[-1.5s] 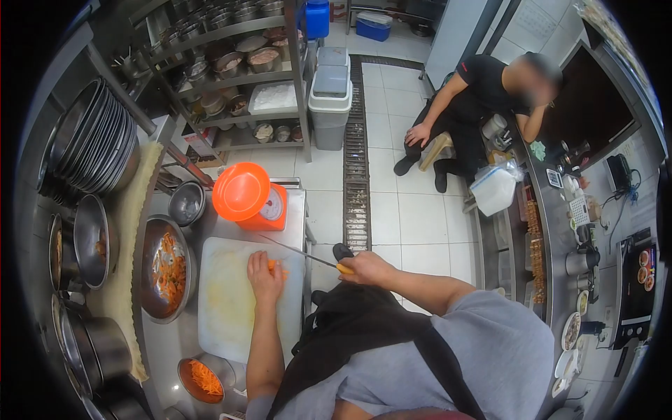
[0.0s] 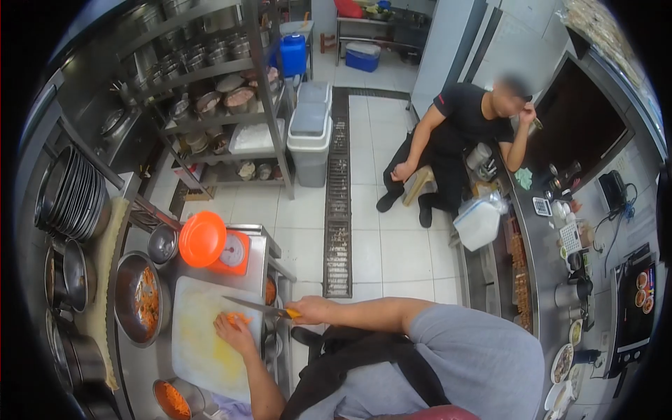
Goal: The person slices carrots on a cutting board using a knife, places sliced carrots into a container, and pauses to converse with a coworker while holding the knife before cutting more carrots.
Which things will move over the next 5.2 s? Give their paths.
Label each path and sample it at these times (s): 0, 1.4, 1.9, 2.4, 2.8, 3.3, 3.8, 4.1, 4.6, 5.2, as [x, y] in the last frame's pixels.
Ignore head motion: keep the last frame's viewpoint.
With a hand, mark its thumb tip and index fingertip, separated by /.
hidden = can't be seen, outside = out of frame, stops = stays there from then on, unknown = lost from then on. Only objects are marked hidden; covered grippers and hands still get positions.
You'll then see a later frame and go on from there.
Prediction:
yellow-handled kitchen knife: [269, 309] [259, 341] [187, 389] [263, 310] [256, 340] [213, 354] [255, 321] stops
bunch of julienned carrot strips: [237, 319] [227, 331] [148, 401] hidden hidden hidden hidden hidden hidden hidden
left hand: [235, 315]/[221, 311] [228, 326]/[217, 326] [143, 390]/[140, 393] [194, 360]/[191, 359] [218, 343]/[211, 341] [155, 388]/[153, 385] [176, 359]/[176, 360] [151, 368]/[152, 369] outside outside
right hand: [294, 321]/[284, 305] [277, 346]/[267, 333] [199, 387]/[188, 376] [283, 318]/[275, 306] [278, 339]/[266, 330] [235, 351]/[224, 342] [284, 323]/[270, 313] [286, 326]/[272, 316] [293, 332]/[278, 323] [292, 328]/[280, 318]

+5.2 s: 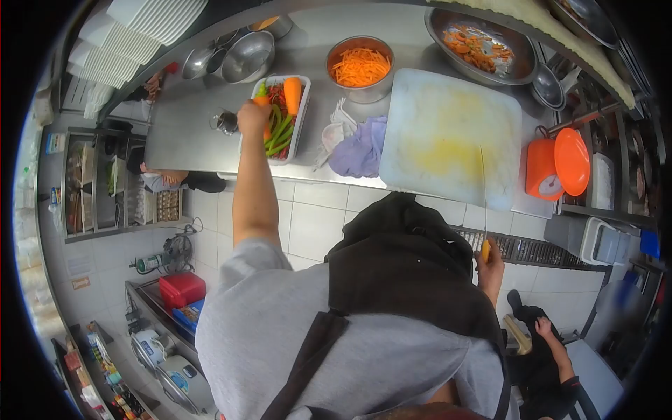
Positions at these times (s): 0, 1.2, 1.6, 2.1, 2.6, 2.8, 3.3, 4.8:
yellow-handled kitchen knife: [485, 210] [490, 187] [493, 191] [491, 185] [492, 181] [490, 174] [491, 175] [485, 157]
peeled carrot: [262, 111] [478, 159] stops
left hand: [267, 104]/[253, 102] [477, 150]/[482, 139] [475, 150]/[482, 143] stops
right hand: [479, 250]/[489, 236] [494, 222]/[492, 219] [500, 225]/[496, 227] [502, 217]/[497, 219] [502, 212]/[497, 213] [499, 205]/[495, 208] [501, 209]/[495, 212] [492, 188]/[487, 191]

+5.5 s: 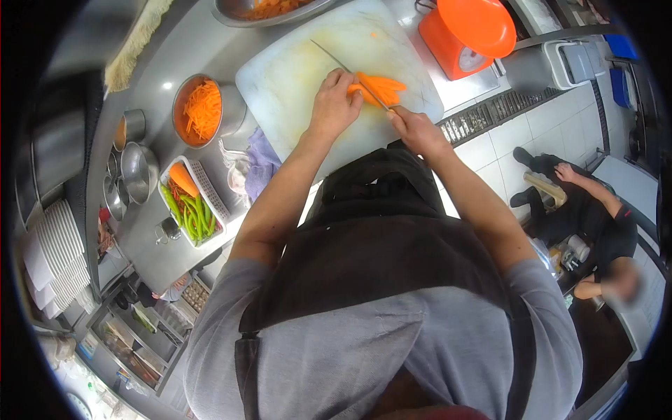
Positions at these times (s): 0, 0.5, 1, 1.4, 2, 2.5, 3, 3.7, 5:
yellow-handled kitchen knife: [363, 84] [391, 101] [465, 163] [482, 216] [488, 257] [477, 255] [484, 245] [484, 249] [489, 246]
peeled carrot: [362, 92] [358, 96] [359, 99] [299, 94] [312, 107] [312, 106] stops
left hand: [357, 92]/[354, 79] [352, 97]/[350, 86] [354, 99]/[361, 83] [302, 103]/[292, 96] [316, 116]/[296, 103] [315, 115]/[295, 103] stops
right hand: [391, 114]/[392, 111] [411, 139]/[410, 128] [458, 205]/[466, 190] [471, 239]/[476, 234] [480, 266]/[480, 264] [469, 267]/[471, 264] [477, 260]/[478, 257] [476, 263]/[478, 261] [481, 260]/[483, 258]

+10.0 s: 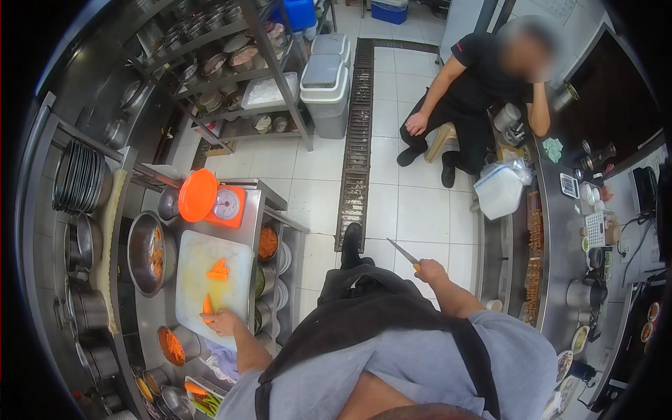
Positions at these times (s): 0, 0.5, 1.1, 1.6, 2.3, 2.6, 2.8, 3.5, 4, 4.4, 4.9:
yellow-handled kitchen knife: [410, 257] [406, 254] [395, 258] [366, 253] [346, 284] [335, 275] [330, 282] [359, 289] [322, 288] [366, 298] [323, 289]
peeled carrot: [208, 306] [207, 307] [207, 306] [199, 308] [192, 307] stops
left hand: [215, 310]/[199, 311] [215, 308]/[200, 311] [217, 310]/[200, 311] [204, 310]/[194, 310] [194, 308]/[186, 303] [237, 294]/[244, 274] [203, 352]/[147, 330] [251, 309]/[251, 299] stops
right hand: [418, 271]/[420, 266] [414, 247]/[415, 239] [406, 274]/[410, 268] [374, 267]/[379, 259] [354, 300]/[362, 293] [345, 293]/[352, 286] [336, 298]/[344, 289] [362, 301]/[370, 297] [330, 302]/[338, 295] [368, 310]/[375, 305] [333, 302]/[340, 295]

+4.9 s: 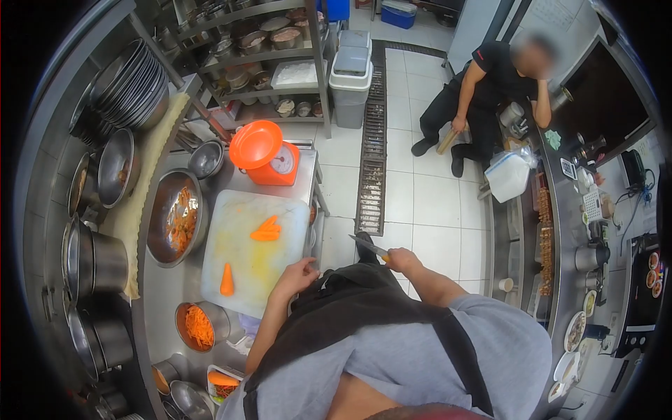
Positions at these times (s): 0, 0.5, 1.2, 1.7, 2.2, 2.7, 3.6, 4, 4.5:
yellow-handled kitchen knife: [376, 250] [393, 251] [392, 252] [389, 250] [384, 245] [411, 258] [416, 221] [398, 180] [427, 211]
left hand: [317, 270]/[313, 257] [315, 272]/[311, 259] [330, 214]/[331, 194] [322, 267]/[321, 254] [386, 170]/[405, 134] [500, 171]/[521, 142] [333, 232]/[328, 224] [378, 162]/[379, 152] [489, 94]/[493, 63]
right hand: [387, 261]/[392, 255] [402, 263]/[407, 258] [398, 265]/[404, 260] [398, 261]/[403, 257] [393, 258]/[399, 252] [414, 271]/[420, 267] [423, 232]/[428, 230] [412, 193]/[413, 192] [436, 222]/[437, 221]

